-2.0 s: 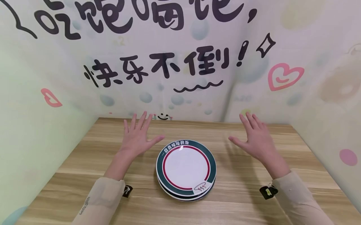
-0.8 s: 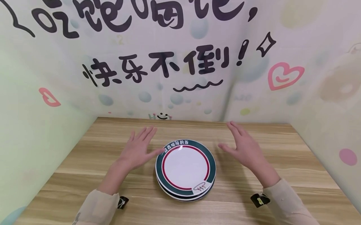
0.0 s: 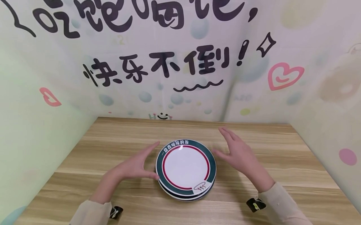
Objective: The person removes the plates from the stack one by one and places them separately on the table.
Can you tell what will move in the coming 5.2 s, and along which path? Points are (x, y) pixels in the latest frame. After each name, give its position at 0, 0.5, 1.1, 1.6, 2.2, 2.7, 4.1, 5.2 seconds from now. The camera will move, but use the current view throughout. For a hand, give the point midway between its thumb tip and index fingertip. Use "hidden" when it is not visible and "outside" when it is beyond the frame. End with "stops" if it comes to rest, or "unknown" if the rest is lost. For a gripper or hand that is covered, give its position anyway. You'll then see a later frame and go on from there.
green-rimmed plate with red ring: (186, 167) (186, 167) (186, 168) (188, 168) (193, 167) (202, 157) (225, 135) (226, 137)
left hand: (160, 158) (160, 164) (162, 162) (163, 163) (165, 165) unknown
right hand: (215, 139) (210, 146) (206, 155) (210, 154) (217, 153) (227, 147) (247, 136) (245, 139)

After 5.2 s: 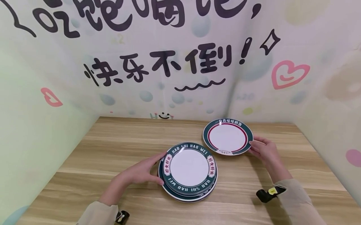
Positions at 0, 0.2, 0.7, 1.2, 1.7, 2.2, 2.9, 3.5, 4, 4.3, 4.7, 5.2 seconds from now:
green-rimmed HAO SHI HAO WEI plate: (190, 167) (190, 167) (190, 167) (190, 167) (190, 167) (190, 167) (190, 167) (190, 167) (190, 168) (191, 168) (195, 167) (200, 166)
right hand: (248, 139) (248, 139) (251, 140) (252, 140) (250, 139) (243, 140) (226, 144) (213, 153) (209, 156) (210, 156) (215, 155) (219, 152)

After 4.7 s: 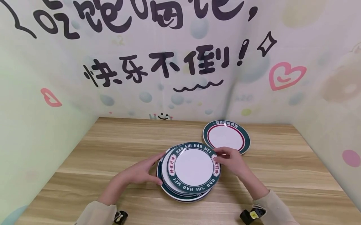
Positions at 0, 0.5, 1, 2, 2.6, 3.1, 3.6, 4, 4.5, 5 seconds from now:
green-rimmed HAO SHI HAO WEI plate: (193, 167) (198, 166) (200, 165) (205, 161) (209, 159) (214, 157) (218, 156) (221, 154) (227, 151) (235, 148)
right hand: (213, 155) (217, 152) (220, 151) (225, 149) (230, 148) (234, 147) (238, 146) (242, 145) (249, 144) (256, 143)

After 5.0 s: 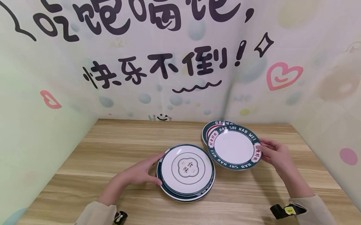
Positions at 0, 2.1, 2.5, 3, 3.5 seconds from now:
green-rimmed HAO SHI HAO WEI plate: (234, 148) (267, 136) (269, 135) (271, 136) hidden
right hand: (254, 142) (287, 142) stops

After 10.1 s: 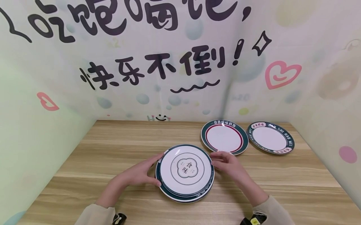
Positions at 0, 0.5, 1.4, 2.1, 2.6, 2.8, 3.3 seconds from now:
white plate with flower-shaped emblem: (187, 168) (187, 168) (190, 168) (195, 168) (201, 165) (205, 162) (220, 155)
right hand: (210, 158) (207, 159) (210, 157) (214, 156) (221, 154) (225, 151) (242, 146)

